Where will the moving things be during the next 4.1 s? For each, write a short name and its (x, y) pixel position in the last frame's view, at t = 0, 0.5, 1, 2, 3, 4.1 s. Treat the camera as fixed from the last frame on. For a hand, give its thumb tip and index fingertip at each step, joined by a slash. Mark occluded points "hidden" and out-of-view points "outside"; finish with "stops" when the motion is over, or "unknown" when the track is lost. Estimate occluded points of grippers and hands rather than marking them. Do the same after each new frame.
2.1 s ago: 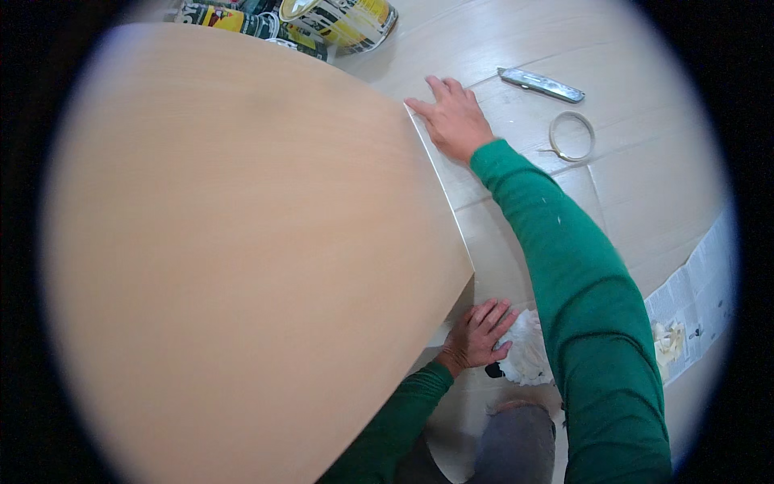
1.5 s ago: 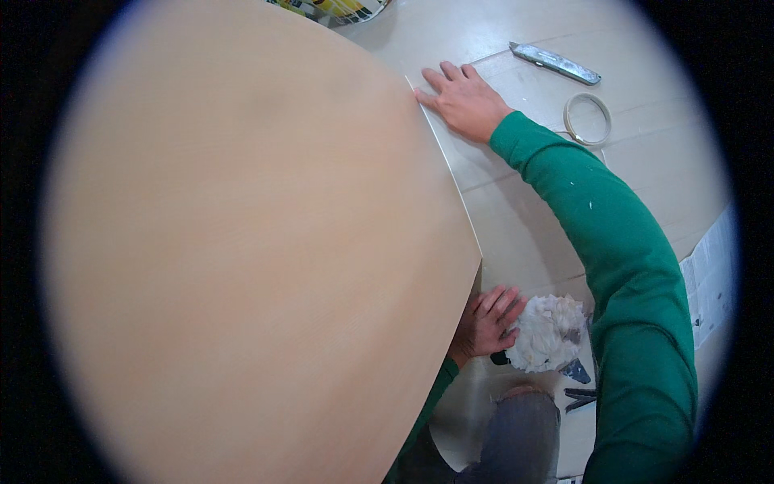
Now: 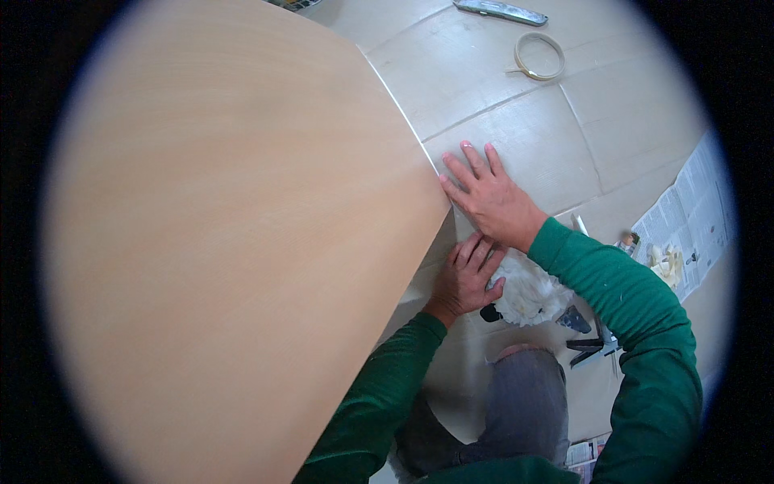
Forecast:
left hand: (501, 279)/(502, 247) (500, 279)/(497, 254) (498, 274)/(493, 251) (498, 278)/(494, 255) (498, 275)/(491, 251) (424, 328)/(418, 309)
right hand: (465, 204)/(447, 175) (484, 241)/(466, 207) (547, 313)/(549, 289) (463, 189)/(440, 166) (552, 313)/(556, 288) (467, 269)/(483, 233)

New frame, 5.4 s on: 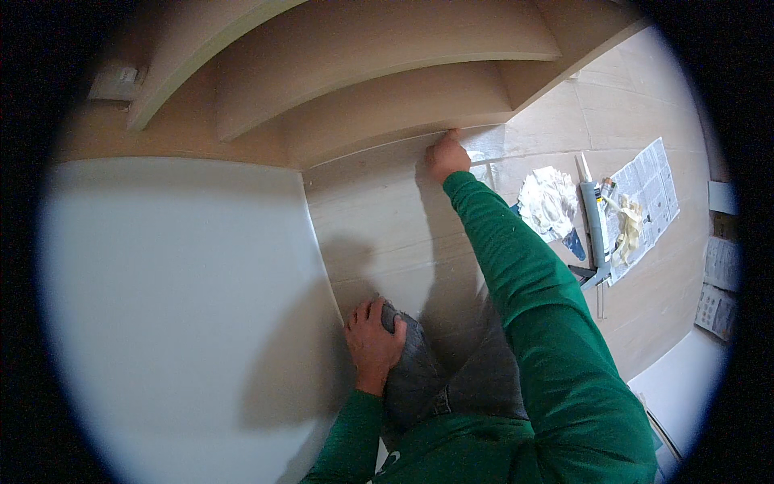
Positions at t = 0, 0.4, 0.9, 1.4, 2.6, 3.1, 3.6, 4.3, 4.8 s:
left hand: (400, 320)/(382, 300) (401, 319)/(384, 299) (400, 319)/(384, 299) (399, 320)/(383, 301) (403, 320)/(387, 300) (403, 317)/(385, 297) (341, 182)/(311, 174) (329, 181)/(323, 181) (365, 169)/(355, 171)
right hand: (437, 149)/(465, 128) (390, 163)/(411, 138) (496, 146)/(518, 130) (489, 140)/(505, 129) (330, 172)/(349, 151) (523, 219)/(538, 208) (553, 231)/(558, 231) (444, 305)/(446, 297) (444, 305)/(445, 295)

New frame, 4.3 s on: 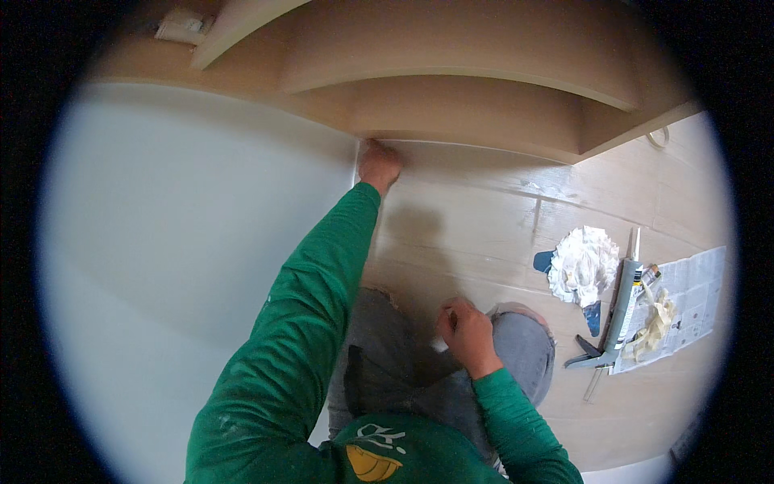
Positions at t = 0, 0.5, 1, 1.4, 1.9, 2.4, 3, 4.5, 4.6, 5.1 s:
crumpled white rag: (584, 265) (584, 265) (584, 265) (584, 265) (584, 265) (596, 270) (557, 271) (429, 234) (434, 231) (424, 264)
narrow dark blue scraper: (593, 317) (593, 317) (593, 317) (593, 317) (593, 317) (593, 317) (593, 315) (443, 201) (439, 171) (460, 242)
left hand: (395, 157)/(390, 155) (430, 160)/(422, 158) (464, 165)/(453, 155) (493, 167)/(470, 143) (585, 192)/(572, 180) (565, 278)/(589, 257) (523, 272)/(531, 264) (418, 192)/(418, 190) (412, 210)/(412, 208) (406, 254)/(406, 253)
right hand: (443, 316)/(449, 309) (443, 316)/(450, 307) (437, 316)/(446, 308) (433, 318)/(439, 310) (439, 316)/(435, 297) (445, 318)/(446, 304) (583, 327)/(602, 319) (439, 195)/(440, 207) (431, 169)/(430, 182) (463, 225)/(460, 240)

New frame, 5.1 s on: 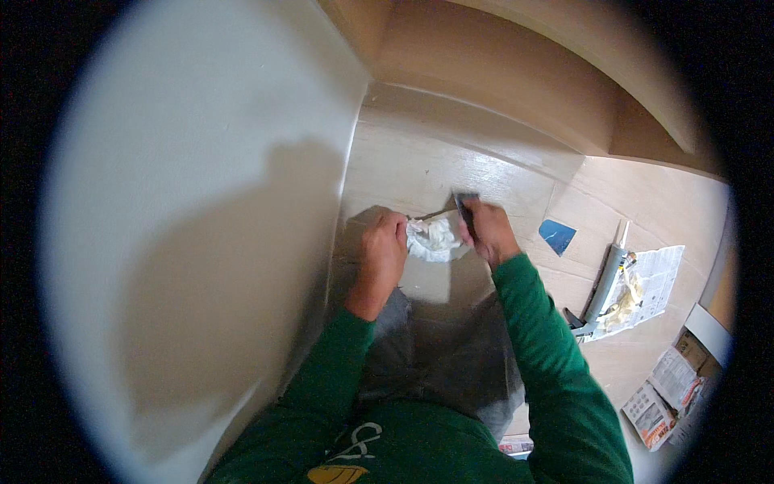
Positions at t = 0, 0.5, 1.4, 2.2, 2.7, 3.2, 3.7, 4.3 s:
crumpled white rag: (435, 236) (430, 198) (420, 181) (417, 181) (414, 180) (414, 178) (409, 163) (407, 167)
narrow dark blue scraper: (467, 211) (430, 170) (422, 149) (426, 147) (421, 148) (418, 144) (416, 123) (418, 127)
left hand: (406, 222)/(405, 221) (417, 144)/(413, 141) (413, 136)/(420, 125) (421, 128)/(418, 122) (422, 130)/(418, 131) (419, 120)/(415, 118) (412, 113)/(415, 97) (411, 120)/(414, 109)
right hand: (468, 191)/(463, 207) (428, 169)/(428, 189) (424, 140)/(414, 154) (426, 146)/(417, 158) (422, 148)/(414, 158) (422, 128)/(428, 130) (418, 114)/(427, 123) (425, 113)/(431, 123)

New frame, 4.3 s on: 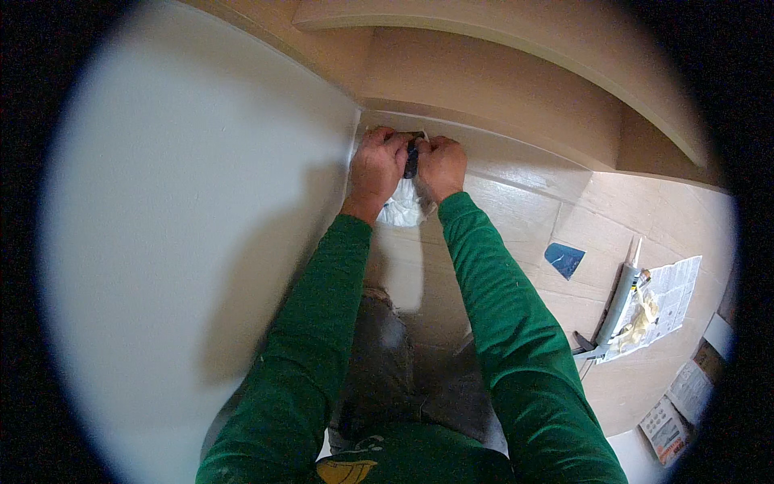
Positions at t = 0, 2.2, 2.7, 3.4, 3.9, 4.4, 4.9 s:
crumpled white rag: (405, 196) (387, 186) (383, 185) (378, 188) (372, 188) (389, 190) (397, 192)
narrow dark blue scraper: (412, 155) (395, 132) (392, 129) (387, 129) (377, 127) (395, 125) (402, 125)
left hand: (405, 149)/(407, 137) (396, 153)/(401, 126) (392, 147)/(401, 126) (387, 148)/(394, 128) (381, 145)/(387, 127) (400, 149)/(405, 127) (405, 145)/(409, 127)
right hand: (419, 140)/(427, 149) (407, 128)/(412, 138) (406, 124)/(408, 137) (398, 128)/(404, 140) (391, 125)/(397, 137) (408, 127)/(415, 141) (417, 128)/(421, 141)

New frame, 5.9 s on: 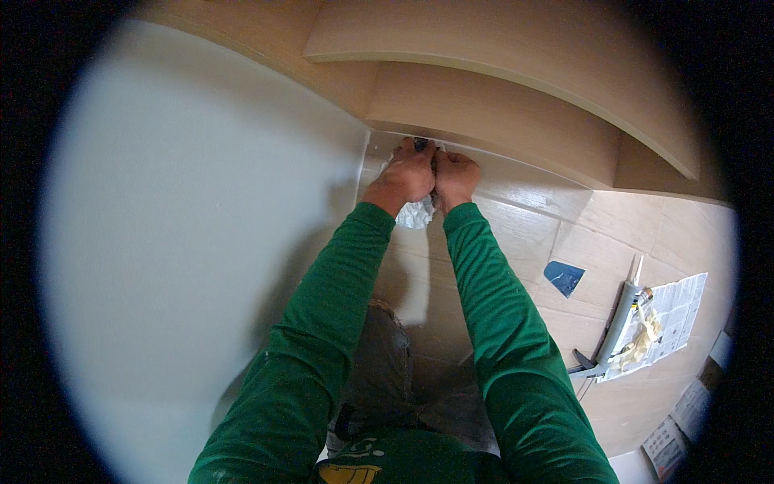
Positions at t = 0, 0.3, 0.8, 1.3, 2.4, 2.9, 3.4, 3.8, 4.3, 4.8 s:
crumpled white rag: (416, 211) (420, 211) (424, 214) (429, 215) (442, 216) (450, 219) (456, 220) (461, 222) (483, 228) (480, 269)
narrow dark blue scraper: (421, 145) (424, 146) (428, 146) (435, 148) (450, 149) (460, 151) (467, 153) (473, 155) (494, 163) (479, 240)
left hand: (426, 170)/(430, 143) (432, 168)/(430, 146) (436, 171)/(436, 147) (444, 170)/(441, 148) (459, 173)/(455, 148) (472, 176)/(465, 151) (478, 177)/(472, 154) (483, 181)/(477, 153) (503, 187)/(499, 165) (486, 264)/(478, 227)
right hand: (437, 150)/(439, 161) (441, 150)/(441, 162) (445, 152)/(444, 163) (453, 153)/(450, 165) (461, 158)/(459, 163) (470, 160)/(469, 165) (478, 162)/(477, 166) (489, 163)/(482, 168) (509, 170)/(503, 177) (488, 235)/(484, 238)

